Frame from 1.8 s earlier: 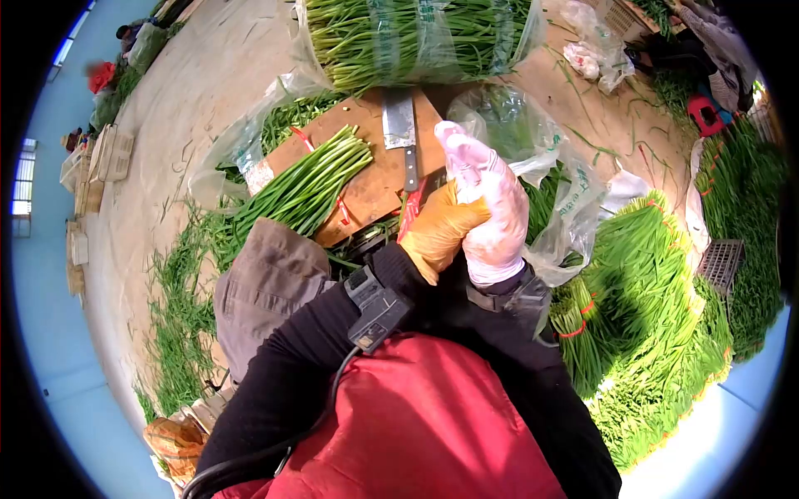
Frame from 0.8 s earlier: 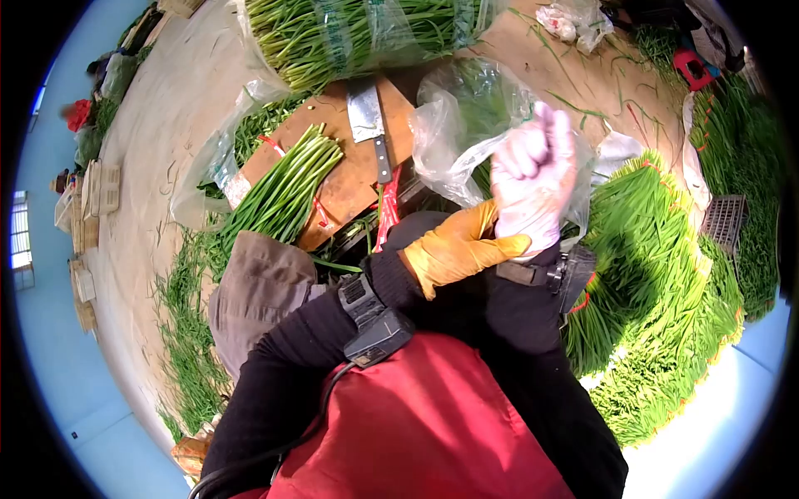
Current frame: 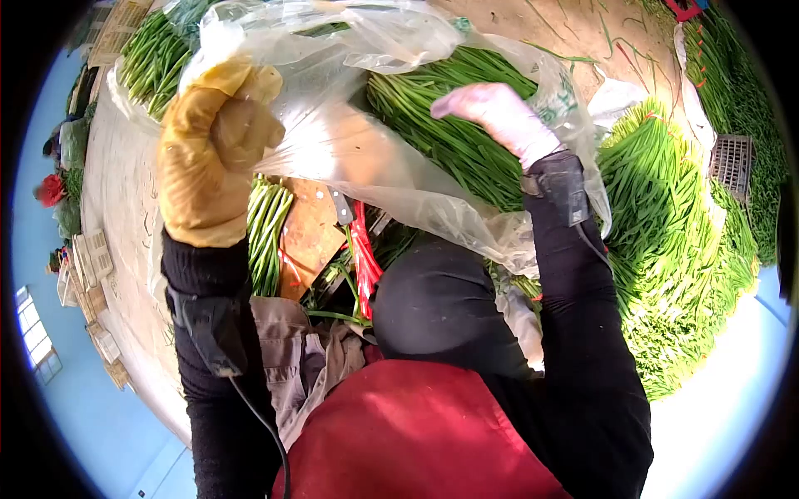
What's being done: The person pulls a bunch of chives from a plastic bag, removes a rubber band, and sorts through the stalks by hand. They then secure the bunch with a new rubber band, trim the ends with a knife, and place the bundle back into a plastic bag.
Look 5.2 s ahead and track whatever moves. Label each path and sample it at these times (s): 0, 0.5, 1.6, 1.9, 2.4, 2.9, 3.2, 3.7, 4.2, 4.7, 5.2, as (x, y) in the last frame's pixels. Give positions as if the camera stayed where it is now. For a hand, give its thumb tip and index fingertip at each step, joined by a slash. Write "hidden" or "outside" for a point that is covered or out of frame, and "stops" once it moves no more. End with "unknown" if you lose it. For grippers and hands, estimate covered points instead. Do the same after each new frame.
clear plastic bag with green print: (387, 137) (337, 78) (327, 98) (318, 114) (329, 98) (319, 91) (371, 80) (488, 130) stops
bunch of long green chives: (443, 125) (468, 136) (426, 121) (419, 126) (420, 131) (449, 122) (463, 132) (480, 169) (466, 201) (512, 240) (536, 373)
left hand: (213, 92)/(234, 75) (163, 89)/(202, 61) (139, 81)/(176, 46) (130, 89)/(166, 52) (153, 65)/(188, 39) (165, 78)/(206, 69) (189, 117)/(215, 88) (451, 264)/(455, 225) (440, 190)/(448, 189) (380, 191)/(412, 187) (314, 243)/(347, 192)
right hand: (450, 106)/(438, 105) (360, 114)/(378, 86) (378, 118)/(390, 97) (379, 123)/(389, 104) (388, 128)/(393, 114) (417, 105)/(414, 87) (446, 115)/(438, 95) (462, 181)/(452, 148) (439, 234)/(428, 186) (497, 223)/(509, 188) (595, 310)/(648, 242)

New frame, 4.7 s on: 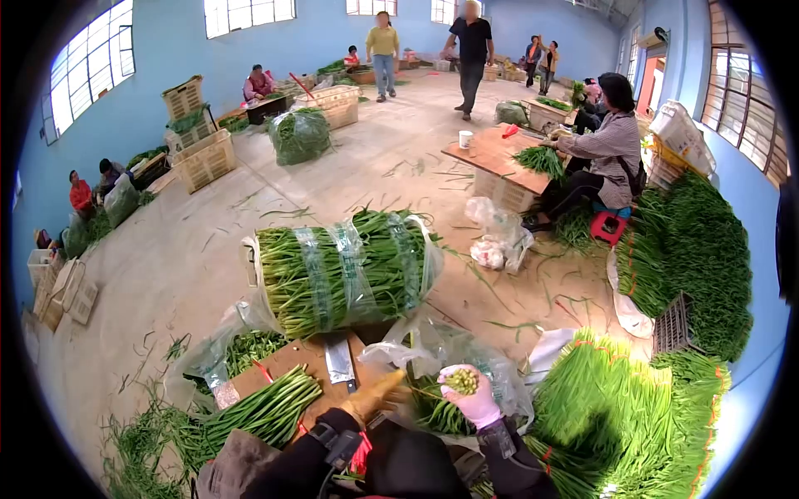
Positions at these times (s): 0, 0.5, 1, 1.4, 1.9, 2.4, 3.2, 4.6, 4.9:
bunch of long green chives: (449, 397) (452, 400) (457, 388) (476, 358) (420, 403) (405, 415) (300, 434) (447, 307) (410, 389)
left hand: (398, 372)/(406, 383) (371, 381)/(381, 374) (334, 399)/(349, 384) (319, 411)/(332, 398) (375, 433)/(373, 410) (360, 411)/(354, 403) (286, 426)/(292, 418) (234, 396)/(239, 368) (227, 347)/(250, 287)
right hand: (443, 390)/(447, 375) (462, 375)/(466, 353) (501, 336)/(501, 310) (563, 293)/(563, 264) (463, 358)/(466, 320) (390, 370)/(384, 343) (286, 420)/(280, 392) (598, 225)/(593, 195) (580, 266)/(559, 206)

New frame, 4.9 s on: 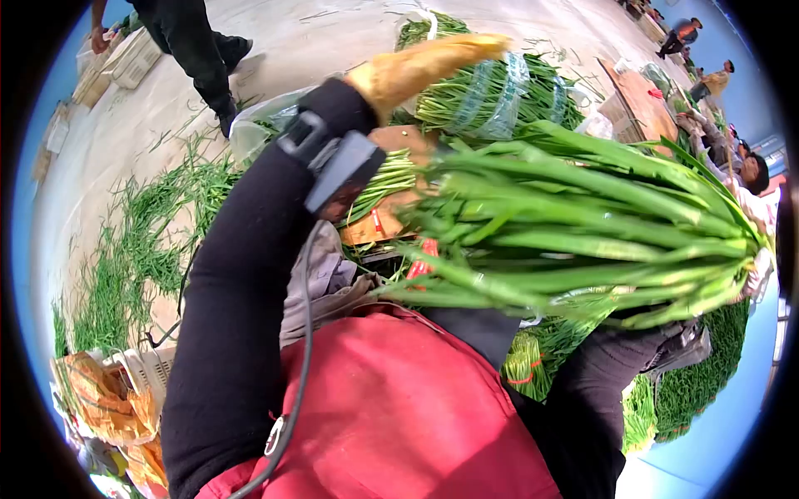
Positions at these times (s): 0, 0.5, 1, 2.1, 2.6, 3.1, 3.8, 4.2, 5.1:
bunch of long green chives: (587, 225) (497, 184) (462, 185) (317, 275) (293, 281) (244, 278) (256, 300) (222, 312) (198, 355)
left hand: (485, 76)/(516, 43) (422, 157)/(445, 162) (406, 181)/(438, 188) (222, 312)/(223, 284) (215, 327)/(216, 302) (139, 268)/(157, 239) (156, 300)/(171, 267) (124, 325)/(135, 294) (110, 356)/(113, 325)
right hand: (753, 229)/(757, 194) (629, 129)/(620, 114) (577, 130)/(570, 122) (410, 230)/(389, 224) (386, 241)/(369, 242) (403, 251)/(363, 250) (337, 252)/(342, 246) (375, 287)/(381, 281) (275, 314)/(271, 289)

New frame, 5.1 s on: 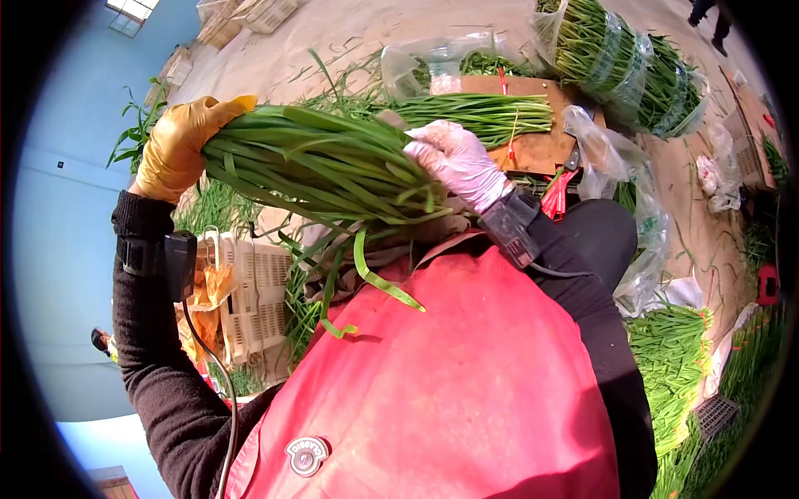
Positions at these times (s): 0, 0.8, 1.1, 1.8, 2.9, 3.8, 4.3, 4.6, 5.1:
bunch of long green chives: (318, 162) (322, 168) (318, 169) (320, 171) (322, 175) (327, 187) (340, 190) stops
left hand: (226, 137)/(250, 101) (222, 148)/(244, 116) (226, 154)/(243, 121) (228, 165)/(241, 135) (229, 186)/(240, 159) (254, 258)/(262, 236) (249, 258)/(257, 244) (262, 263)/(265, 251) (262, 263)/(264, 245)
right hand: (409, 153)/(411, 138) (413, 165)/(407, 151) (422, 137)/(418, 134) (472, 194)/(469, 178) (480, 202)/(485, 197) (403, 190)/(403, 179) (499, 180)/(497, 174) (431, 216)/(410, 200) (465, 195)/(466, 184)

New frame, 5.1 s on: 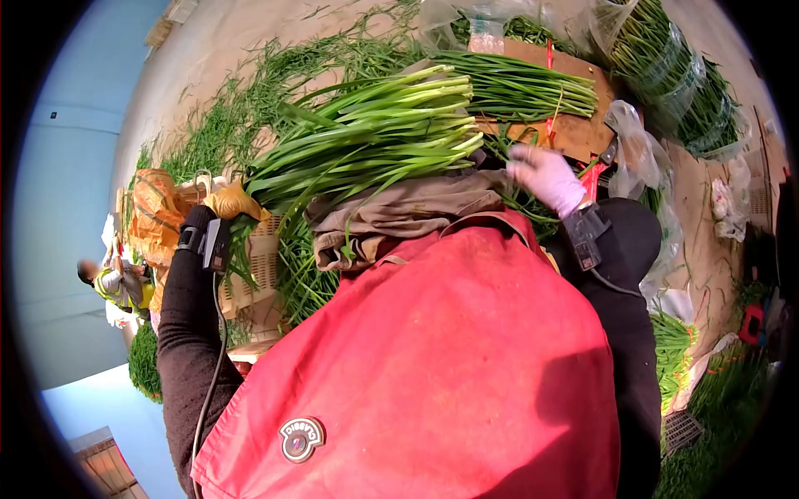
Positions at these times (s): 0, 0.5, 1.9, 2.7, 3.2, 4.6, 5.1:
right hand: (509, 171)/(509, 158) (467, 174)/(468, 172) (461, 128)/(466, 135) (458, 113)/(453, 114) (508, 179)/(515, 176) (428, 127)/(423, 126) (560, 176)/(548, 174)

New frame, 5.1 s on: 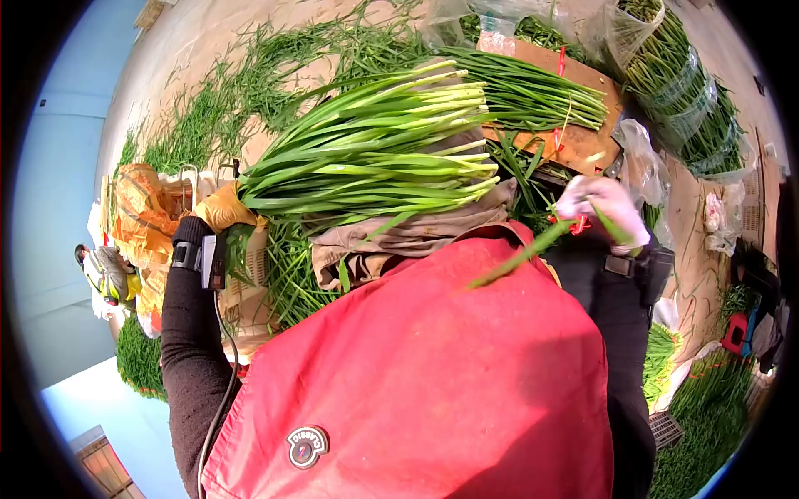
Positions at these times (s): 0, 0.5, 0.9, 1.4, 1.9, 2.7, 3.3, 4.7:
bunch of long green chives: (362, 150) (360, 150) (362, 156) (370, 159) (368, 154) (363, 153) (362, 156) (572, 50)
left hand: (260, 225)/(271, 195) (259, 217)/(262, 194) (260, 214)/(264, 190) (265, 213)/(268, 194) (262, 213)/(266, 190) (261, 214)/(266, 186) (260, 217)/(265, 193) outside
right hand: (577, 206)/(564, 201) (484, 100)/(478, 98) (485, 150)/(472, 132) (502, 166)/(498, 162) (531, 184)/(529, 167) (483, 152)/(479, 137) (475, 156)/(477, 150) (681, 163)/(675, 155)

